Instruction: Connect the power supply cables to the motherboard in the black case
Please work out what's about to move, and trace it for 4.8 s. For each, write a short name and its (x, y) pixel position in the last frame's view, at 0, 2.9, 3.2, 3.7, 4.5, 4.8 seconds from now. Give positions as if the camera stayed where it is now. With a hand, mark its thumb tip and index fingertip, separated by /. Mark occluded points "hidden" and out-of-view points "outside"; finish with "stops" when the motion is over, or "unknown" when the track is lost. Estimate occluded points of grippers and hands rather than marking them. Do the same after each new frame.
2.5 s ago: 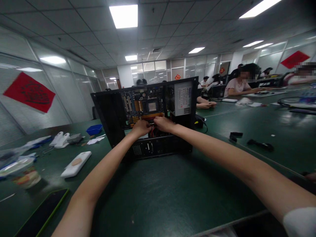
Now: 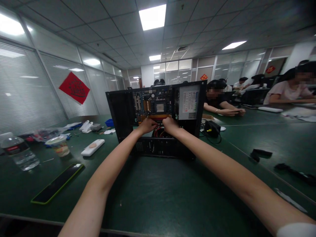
black computer case: (157, 120) hidden (133, 129) (154, 122) (154, 119) (154, 119)
multicolored power cable bundle with black connector: (159, 128) hidden hidden (159, 129) (152, 131) (147, 124)

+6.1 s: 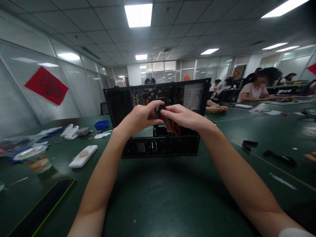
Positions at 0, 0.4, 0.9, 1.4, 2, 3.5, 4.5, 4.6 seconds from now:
multicolored power cable bundle with black connector: (164, 115) (164, 115) (162, 111) (161, 124) (161, 129) stops
left hand: (161, 123)/(164, 105) (160, 121)/(163, 106) (154, 110)/(157, 104) (156, 123)/(158, 124) (155, 126)/(157, 126) stops
right hand: (157, 113)/(162, 121) (157, 120)/(160, 121) (161, 105)/(153, 109) (166, 122)/(164, 122) (167, 130)/(166, 129) stops

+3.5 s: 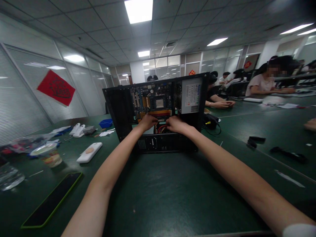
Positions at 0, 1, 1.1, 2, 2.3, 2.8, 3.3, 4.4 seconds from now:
left hand: (156, 123)/(158, 122) (155, 122)/(159, 122) (156, 123)/(159, 123) (156, 122)/(158, 122) (155, 122)/(158, 122) (156, 122)/(158, 123) (157, 122)/(158, 122) (159, 129)/(158, 134)
right hand: (167, 127)/(166, 126) (167, 127)/(167, 126) (168, 127)/(167, 126) (162, 121)/(159, 120) (162, 121)/(160, 120) (162, 121)/(159, 119) (167, 122)/(165, 122) (190, 134)/(181, 131)

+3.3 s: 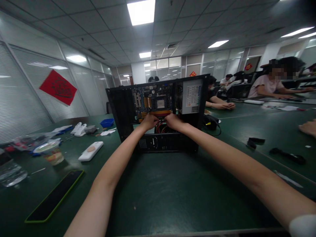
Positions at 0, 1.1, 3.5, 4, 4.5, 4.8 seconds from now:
black computer case: (159, 116) (161, 116) (129, 132) (154, 125) (159, 115) (159, 116)
left hand: (158, 122)/(159, 122) (160, 129)/(159, 134) unknown
right hand: (167, 122)/(166, 122) (190, 134)/(181, 131) (105, 169)/(105, 171) (136, 159)/(142, 156) (179, 132)/(185, 132) (179, 133)/(186, 133)

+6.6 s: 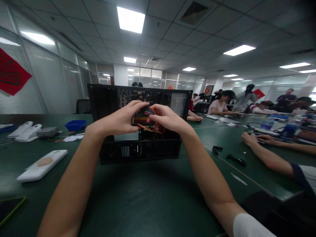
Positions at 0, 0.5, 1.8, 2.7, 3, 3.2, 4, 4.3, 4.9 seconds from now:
multicolored power cable bundle with black connector: (147, 115) (148, 117) (152, 114) (153, 112) (151, 112) (149, 114) (147, 132) stops
left hand: (142, 128)/(152, 105) (144, 125)/(150, 107) (147, 120)/(147, 103) (149, 112)/(147, 108) (145, 111)/(145, 106) (145, 115)/(145, 112) (142, 130)/(143, 129) stops
right hand: (148, 119)/(147, 116) (144, 119)/(145, 119) (147, 112)/(151, 111) (150, 105)/(153, 102) (152, 107)/(151, 101) (149, 116)/(146, 110) (153, 132)/(152, 131) stops

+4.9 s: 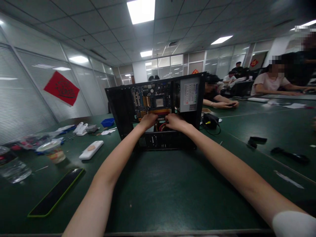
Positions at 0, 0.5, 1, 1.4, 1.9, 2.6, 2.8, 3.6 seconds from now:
left hand: (156, 121)/(157, 120) (156, 122)/(155, 120) (157, 123)/(156, 124) (157, 122)/(156, 123) (156, 120)/(156, 121) (156, 121)/(158, 121) (156, 120)/(158, 121) (146, 119)/(147, 127)
right hand: (166, 125)/(166, 123) (167, 124)/(164, 122) (161, 121)/(160, 119) (161, 121)/(161, 119) (165, 121)/(162, 121) (167, 120)/(165, 120) (166, 120)/(164, 120) (177, 131)/(177, 132)

